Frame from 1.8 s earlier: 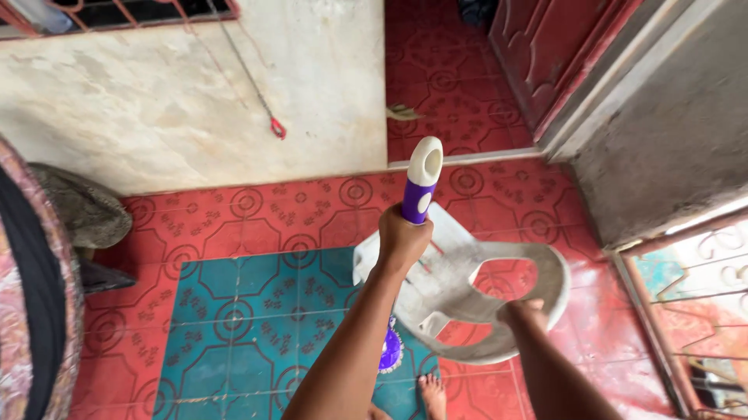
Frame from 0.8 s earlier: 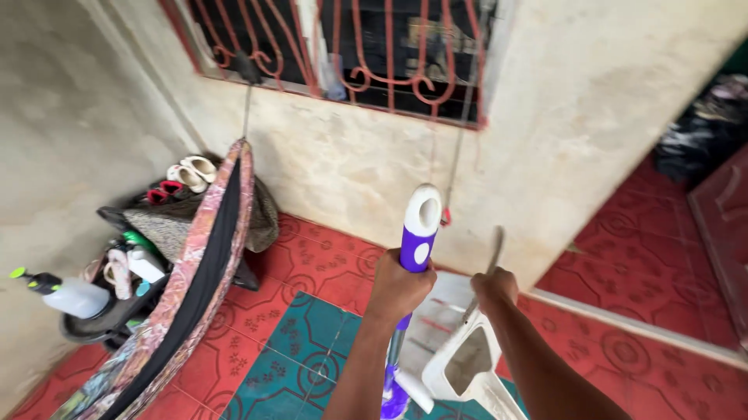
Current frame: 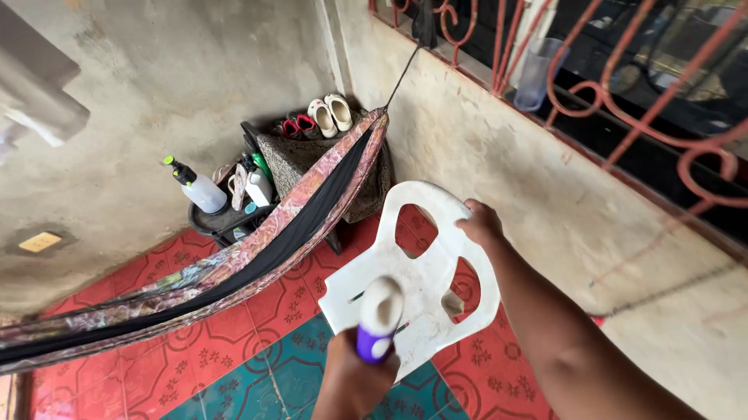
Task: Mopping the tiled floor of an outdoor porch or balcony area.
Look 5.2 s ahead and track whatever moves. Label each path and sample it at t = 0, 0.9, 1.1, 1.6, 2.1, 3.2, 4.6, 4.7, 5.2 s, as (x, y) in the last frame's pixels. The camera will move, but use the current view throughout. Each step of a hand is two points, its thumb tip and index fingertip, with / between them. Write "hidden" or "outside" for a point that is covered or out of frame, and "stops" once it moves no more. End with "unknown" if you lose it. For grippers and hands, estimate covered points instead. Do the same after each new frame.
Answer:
purple and white spin mop: (375, 348) (435, 391) (489, 382) (603, 362) (614, 392) outside outside outside outside
white plastic chair: (407, 280) (413, 256) stops
left hand: (394, 353)/(385, 345) (482, 381)/(469, 365) (619, 368)/(557, 320) (743, 339)/outside (701, 357)/(689, 366) (705, 382)/(691, 387) outside outside/(735, 364) (710, 386)/(681, 387)
right hand: (456, 224)/(465, 209) (428, 410)/(410, 389) (442, 388)/(432, 375) (542, 341)/(547, 343) (558, 364)/(560, 353) outside outside (604, 416)/(598, 402) outside/(555, 417)

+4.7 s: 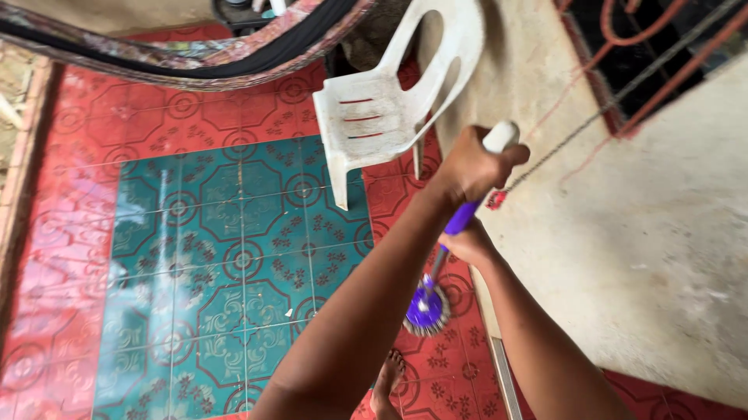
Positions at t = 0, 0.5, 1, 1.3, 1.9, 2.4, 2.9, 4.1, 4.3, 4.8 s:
purple and white spin mop: (452, 236) (404, 215) (409, 311) (317, 258) (239, 229) (306, 243) (90, 250) (69, 226) (47, 224) outside
left hand: (527, 150)/(507, 170) (451, 142)/(439, 148) (410, 246)/(407, 253) (290, 193)/(295, 200) (200, 192)/(211, 193) (269, 189)/(273, 188) outside outside outside outside
right hand: (435, 230)/(440, 223) (391, 214)/(396, 212) (406, 302)/(406, 301) (327, 246)/(330, 241) (266, 191)/(254, 188) (317, 240)/(323, 237) (129, 243)/(145, 239) (105, 225)/(122, 197) (102, 224)/(116, 213) outside

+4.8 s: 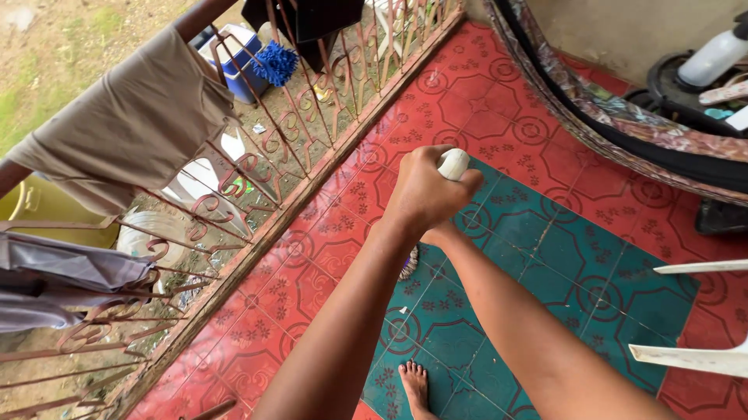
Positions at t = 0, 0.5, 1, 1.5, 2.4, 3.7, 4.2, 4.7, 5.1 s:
purple and white spin mop: (432, 216) (422, 234) (398, 254) (277, 179) (274, 213) (306, 313) (198, 272) (247, 302) (420, 408)
left hand: (470, 175)/(457, 176) (427, 157)/(423, 166) (388, 190)/(386, 196) (246, 122)/(245, 126) (227, 130)/(228, 145) (269, 247)/(269, 256) (184, 258)/(192, 240) (197, 250)/(205, 246) (407, 349)/(409, 350)
right hand: (396, 220)/(398, 194) (415, 237)/(419, 234) (397, 255)/(404, 256) (282, 181)/(284, 170) (289, 223)/(296, 224) (322, 303)/(326, 296) (209, 265)/(211, 246) (271, 294)/(275, 291) (422, 391)/(425, 385)

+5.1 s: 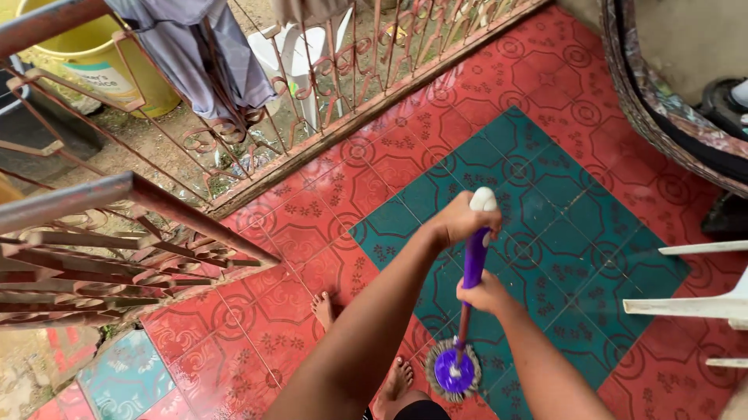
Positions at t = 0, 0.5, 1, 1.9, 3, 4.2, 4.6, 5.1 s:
purple and white spin mop: (470, 288) (469, 262) (463, 229) (539, 277) outside outside outside outside
left hand: (498, 223)/(495, 227) (520, 201)/(506, 207) (510, 180)/(504, 184) (648, 262)/(617, 255) outside outside outside outside
right hand: (459, 291)/(461, 289) (452, 260)/(453, 258) (449, 225)/(452, 224) (506, 258)/(525, 241) outside outside outside outside

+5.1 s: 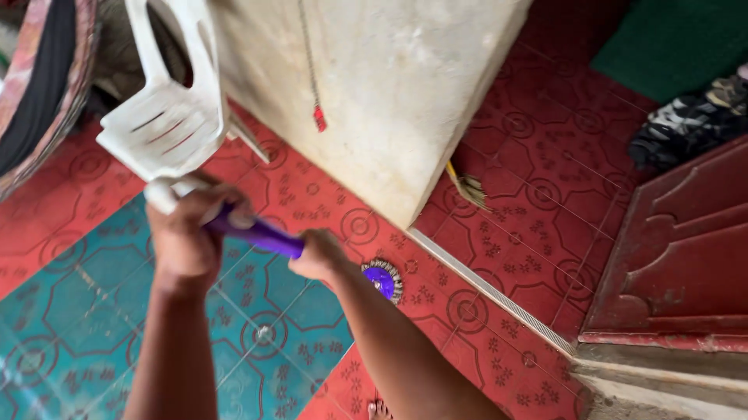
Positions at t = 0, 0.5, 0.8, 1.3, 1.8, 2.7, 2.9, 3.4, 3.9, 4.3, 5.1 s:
purple and white spin mop: (292, 247) (431, 226) (506, 284) (376, 165) (423, 189) (464, 210) (442, 209) (524, 371) (335, 317) (362, 410) outside
left hand: (213, 200)/(228, 200) (418, 148)/(425, 152) (508, 223)/(510, 222) (360, 79)/(365, 89) (404, 108)/(410, 116) (477, 109)/(481, 110) (458, 101)/(451, 98) (537, 313)/(527, 319) (324, 251)/(323, 261) (372, 398)/(372, 405) outside
right hand: (293, 252)/(293, 245) (417, 240)/(417, 230) (489, 292)/(490, 286) (364, 181)/(367, 177) (416, 210)/(416, 205) (441, 230)/(442, 226) (419, 226)/(419, 223) (502, 371)/(503, 364) (318, 307)/(335, 293) (341, 388)/(349, 362) outside

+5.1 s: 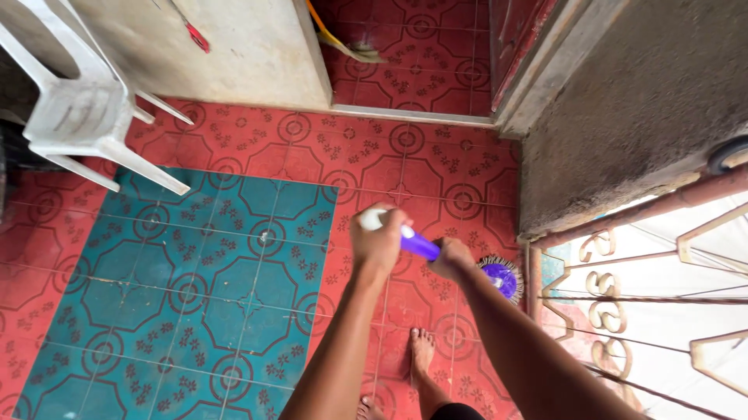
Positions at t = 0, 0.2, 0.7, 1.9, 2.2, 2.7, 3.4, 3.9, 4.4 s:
purple and white spin mop: (432, 253) (341, 269) (285, 303) outside outside outside outside outside outside
left hand: (399, 212)/(402, 217) (285, 230)/(293, 239) (194, 276)/(199, 285) outside outside outside outside outside outside
right hand: (430, 262)/(427, 252) (345, 277)/(344, 263) (297, 305)/(292, 291) outside outside outside outside outside outside

